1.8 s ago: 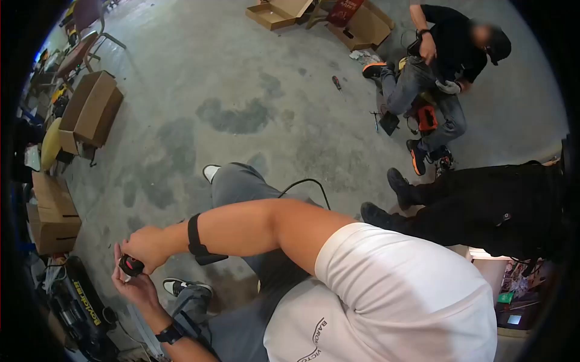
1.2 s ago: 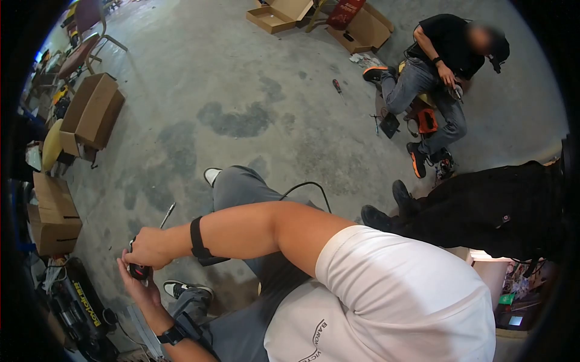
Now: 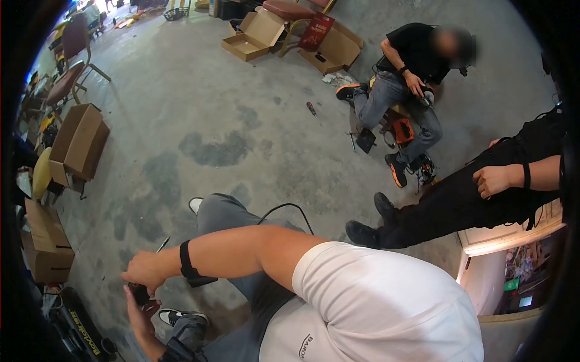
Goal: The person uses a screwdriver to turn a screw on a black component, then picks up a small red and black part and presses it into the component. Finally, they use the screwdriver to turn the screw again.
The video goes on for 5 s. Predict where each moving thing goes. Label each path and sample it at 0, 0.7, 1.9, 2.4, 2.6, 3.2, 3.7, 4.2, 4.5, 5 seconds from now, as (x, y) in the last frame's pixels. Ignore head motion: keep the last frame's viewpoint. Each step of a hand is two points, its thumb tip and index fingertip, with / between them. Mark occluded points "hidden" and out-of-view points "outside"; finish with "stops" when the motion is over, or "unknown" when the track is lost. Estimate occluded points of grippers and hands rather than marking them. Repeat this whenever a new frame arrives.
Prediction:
black oval component with white tabs and cable: (140, 294) (119, 294) (101, 300) (102, 300) (102, 299) (111, 294) (112, 294) (119, 302) (127, 300) (126, 302)
screwdriver with black and red handle: (156, 252) (118, 262) (106, 253) (104, 240) (105, 241) (112, 266) (114, 268) (123, 275) (125, 276) (124, 280)
left hand: (123, 287)/(139, 287) (126, 299)/(127, 297) (104, 314)/(106, 296) (117, 313)/(109, 297) (119, 313)/(109, 296) (122, 295)/(109, 288) (124, 296)/(110, 291) (128, 303)/(114, 300) (137, 304)/(128, 302) (135, 306)/(131, 304)
right hand: (155, 294)/(135, 280) (125, 278)/(118, 265) (106, 229)/(103, 225) (107, 216)/(104, 213) (107, 217)/(104, 213) (109, 245)/(106, 239) (108, 247)/(107, 242) (115, 256)/(131, 261) (116, 258)/(130, 260) (124, 270)/(124, 262)

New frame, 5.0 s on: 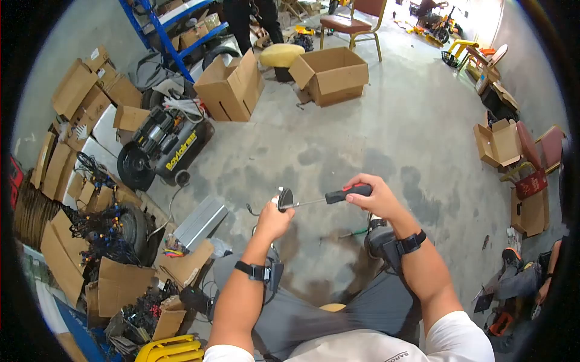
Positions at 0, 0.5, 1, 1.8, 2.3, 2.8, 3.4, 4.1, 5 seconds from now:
left hand: (289, 210)/(283, 205) (290, 210)/(279, 197) (290, 210)/(279, 194) stops
right hand: (348, 195)/(348, 191) (352, 190)/(347, 180) (354, 192)/(349, 178) (357, 187)/(352, 175) (355, 190)/(351, 178) (356, 185)/(350, 170) (357, 184)/(352, 172) (358, 180)/(354, 165) (358, 179)/(350, 172)

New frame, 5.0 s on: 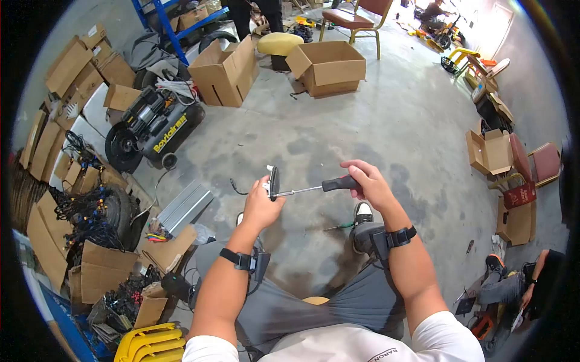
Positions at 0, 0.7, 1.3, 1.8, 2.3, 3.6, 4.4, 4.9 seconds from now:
black oval component with white tabs and cable: (274, 183) (275, 184) (276, 183) (275, 183) (275, 183) (294, 195) (294, 195) (276, 179)
screwdriver with black and red handle: (329, 186) (329, 183) (329, 182) (329, 180) (329, 180) (309, 205) stops
left hand: (281, 196)/(267, 177) (282, 197)/(270, 178) (282, 196)/(270, 178) (282, 197)/(271, 178) (283, 197)/(269, 177) (305, 213)/(301, 194) (303, 209)/(297, 196) (284, 192)/(276, 179)
right hand: (350, 171)/(343, 163) (353, 173)/(346, 158) (351, 170)/(347, 156) (351, 168)/(347, 154) (350, 170)/(347, 154) (304, 211)/(302, 203) (306, 205)/(306, 199) (309, 211)/(311, 205)

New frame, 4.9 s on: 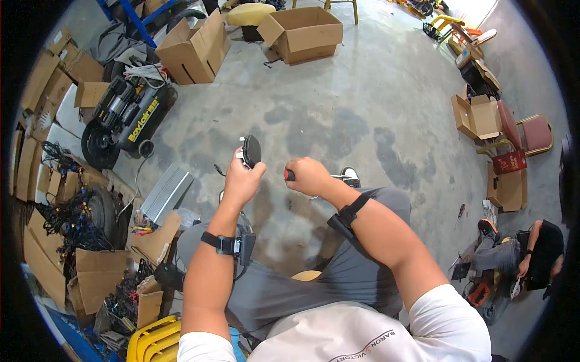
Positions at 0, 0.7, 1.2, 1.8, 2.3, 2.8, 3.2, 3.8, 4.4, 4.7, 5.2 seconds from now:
black oval component with white tabs and cable: (251, 151) (251, 152) (253, 152) (251, 152) (243, 151) (236, 151) (238, 150) stops
screwdriver with black and red handle: (292, 176) (293, 180) (291, 173) (307, 206) (303, 211) (297, 210) (292, 203) (292, 202) (291, 200) (295, 208) (292, 203)
left hand: (260, 164)/(251, 150) (258, 165)/(253, 155) (261, 165)/(253, 152) (261, 165)/(250, 150) (252, 162)/(241, 149) (245, 160)/(237, 152) (247, 161)/(239, 153) stops
right hand: (290, 182)/(291, 175) (295, 186)/(294, 181) (287, 179)/(289, 168) (311, 211)/(311, 207) (305, 215)/(308, 211) (300, 211)/(301, 209) (297, 205)/(298, 203) (297, 204)/(298, 203) (293, 203)/(296, 201) (300, 208)/(301, 208) (296, 206)/(298, 203)

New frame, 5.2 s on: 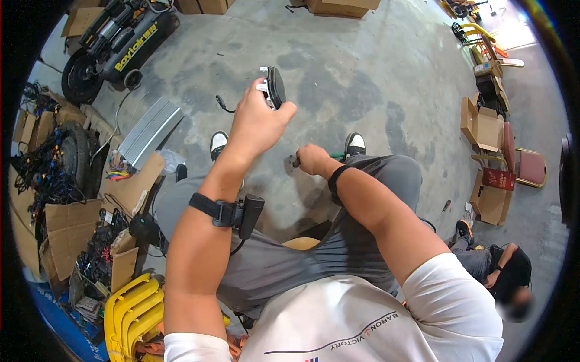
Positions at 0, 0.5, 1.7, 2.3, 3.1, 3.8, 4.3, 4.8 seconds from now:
black oval component with white tabs and cable: (275, 88) (275, 88) (287, 68) (273, 69) (256, 71) (265, 71) (272, 75) (272, 74)
screwdriver with black and red handle: (297, 159) (297, 152) (370, 77) (351, 96) (341, 101) (355, 99) (369, 88) (360, 91)
left hand: (287, 103)/(272, 90) (288, 103)/(274, 95) (292, 89)/(283, 56) (281, 87)/(269, 53) (260, 91)/(252, 55) (267, 93)/(261, 53) (273, 96)/(268, 57) (277, 97)/(269, 58)
right hand: (302, 163)/(304, 161) (301, 157)/(303, 155) (400, 100)/(385, 90) (375, 102)/(368, 101) (364, 104)/(359, 110) (369, 110)/(390, 85) (403, 93)/(415, 61) (390, 98)/(394, 72)

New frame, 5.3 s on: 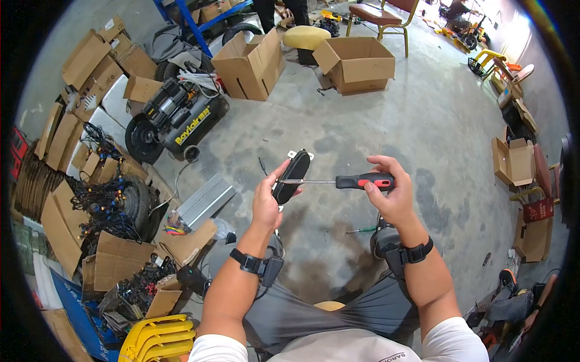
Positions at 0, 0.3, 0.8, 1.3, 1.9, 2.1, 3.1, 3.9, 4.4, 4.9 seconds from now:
black oval component with white tabs and cable: (291, 176) (290, 177) (285, 174) (285, 179) (286, 180) (287, 181) (301, 171) (293, 179) stops
screwdriver with black and red handle: (343, 182) (343, 182) (337, 182) (335, 183) (333, 186) (332, 188) (349, 178) (336, 183) stops
left hand: (272, 176)/(290, 161) (271, 180)/(288, 159) (266, 169)/(282, 160) (273, 173)/(281, 164) (274, 176)/(281, 167) (276, 176)/(283, 168) (292, 167)/(299, 160) (281, 174)/(289, 167) stops
right hand: (367, 184)/(371, 160) (367, 185)/(371, 161) (362, 181)/(361, 168) (354, 187)/(358, 164) (350, 191)/(352, 172) (349, 190)/(349, 180) (365, 179)/(367, 166) (353, 186)/(358, 167) (356, 184)/(361, 162) (353, 187)/(355, 171)

